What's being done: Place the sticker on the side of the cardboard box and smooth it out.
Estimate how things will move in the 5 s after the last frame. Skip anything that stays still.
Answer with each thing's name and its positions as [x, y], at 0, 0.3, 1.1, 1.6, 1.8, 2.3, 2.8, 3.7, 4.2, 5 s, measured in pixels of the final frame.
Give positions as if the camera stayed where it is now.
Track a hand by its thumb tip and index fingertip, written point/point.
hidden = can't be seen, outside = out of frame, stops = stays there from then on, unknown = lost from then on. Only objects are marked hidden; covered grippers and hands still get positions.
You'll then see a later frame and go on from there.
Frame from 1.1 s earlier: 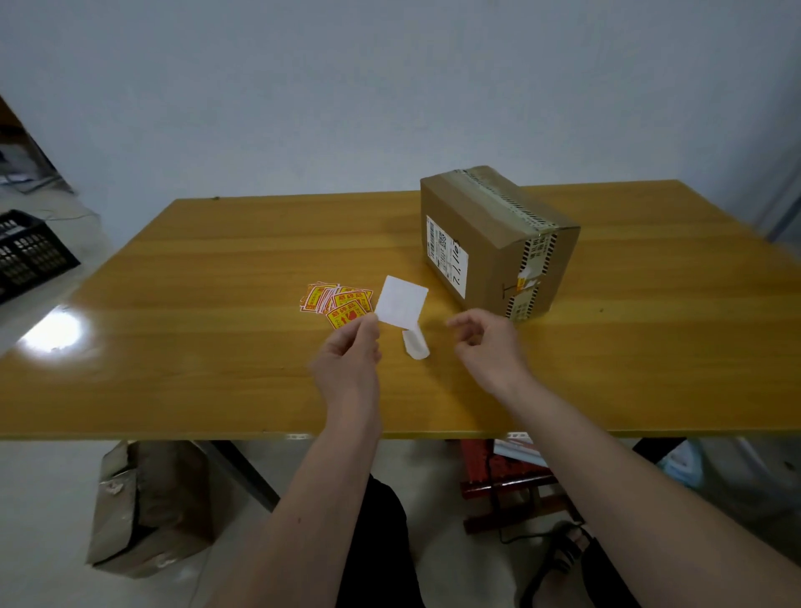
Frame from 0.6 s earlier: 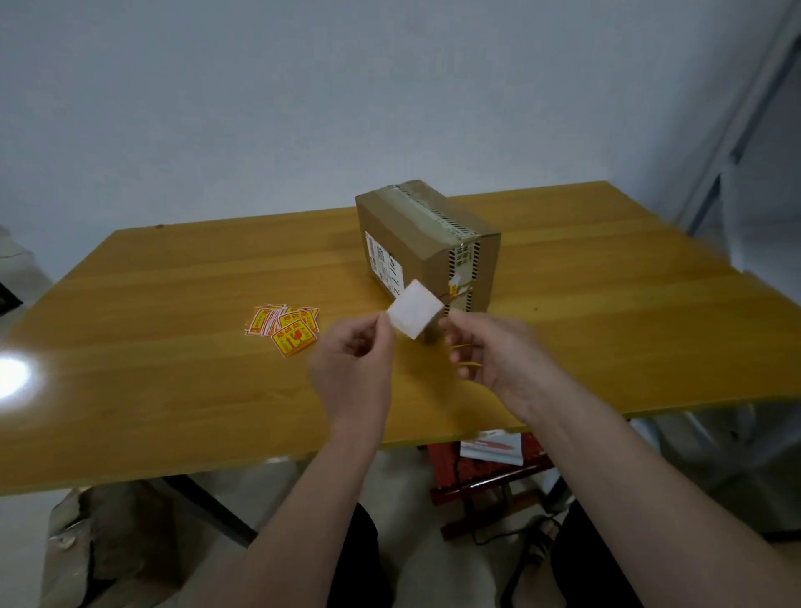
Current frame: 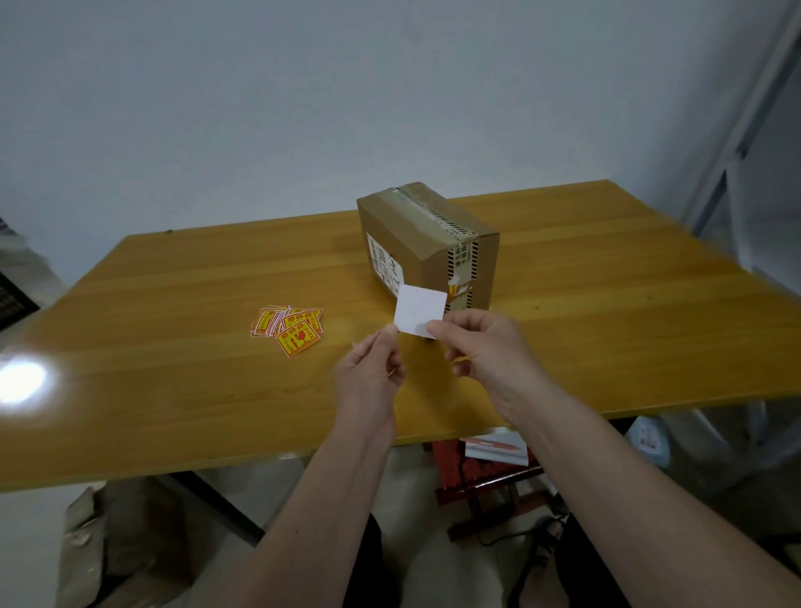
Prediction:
yellow and red fragile sticker: [419, 311] [429, 307] [415, 315] [414, 321] [421, 327] [479, 307] [463, 290] [461, 288] [458, 286] [446, 287]
left hand: [398, 327]/[401, 331] [378, 329]/[375, 335] [404, 326]/[408, 328] [390, 325]/[408, 330] [401, 326]/[410, 332] [427, 324]/[396, 293] [450, 309]/[396, 258] [452, 303]/[401, 256] [448, 296]/[399, 257] [447, 296]/[418, 243]
right hand: [425, 326]/[432, 331] [439, 321]/[446, 331] [412, 355]/[435, 340] [439, 316]/[449, 306] [435, 319]/[440, 321] [493, 301]/[494, 307] [477, 285]/[479, 285] [476, 284]/[475, 283] [474, 284]/[473, 282] [454, 289]/[461, 285]

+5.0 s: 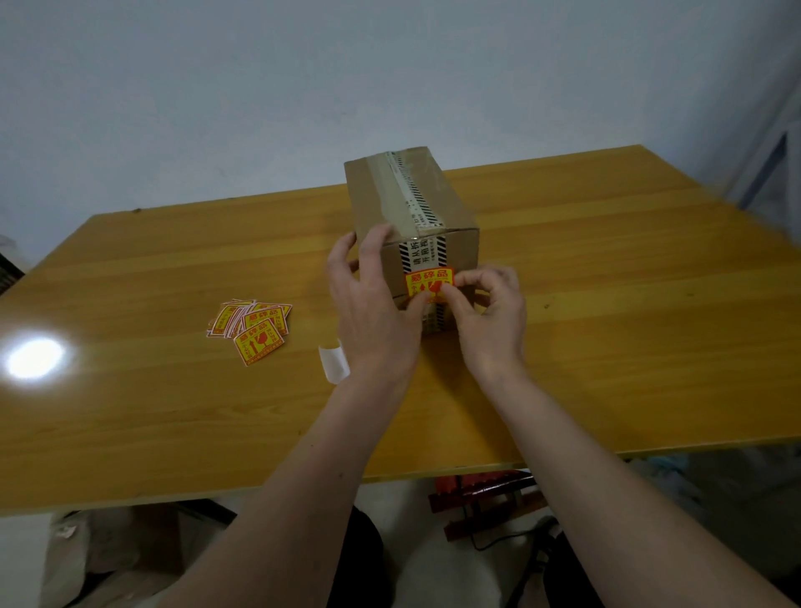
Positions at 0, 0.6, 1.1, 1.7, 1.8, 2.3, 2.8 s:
left hand: [432, 296]/[393, 228] [426, 301]/[380, 229] [429, 306]/[378, 228] [425, 307]/[378, 227] [419, 308]/[378, 226] [414, 279]/[379, 222] [418, 299]/[384, 224]
right hand: [440, 286]/[448, 282] [447, 292]/[491, 245] [429, 289]/[463, 266] [430, 292]/[462, 278] [432, 293]/[462, 280] [423, 273]/[464, 281] [443, 281]/[466, 285]

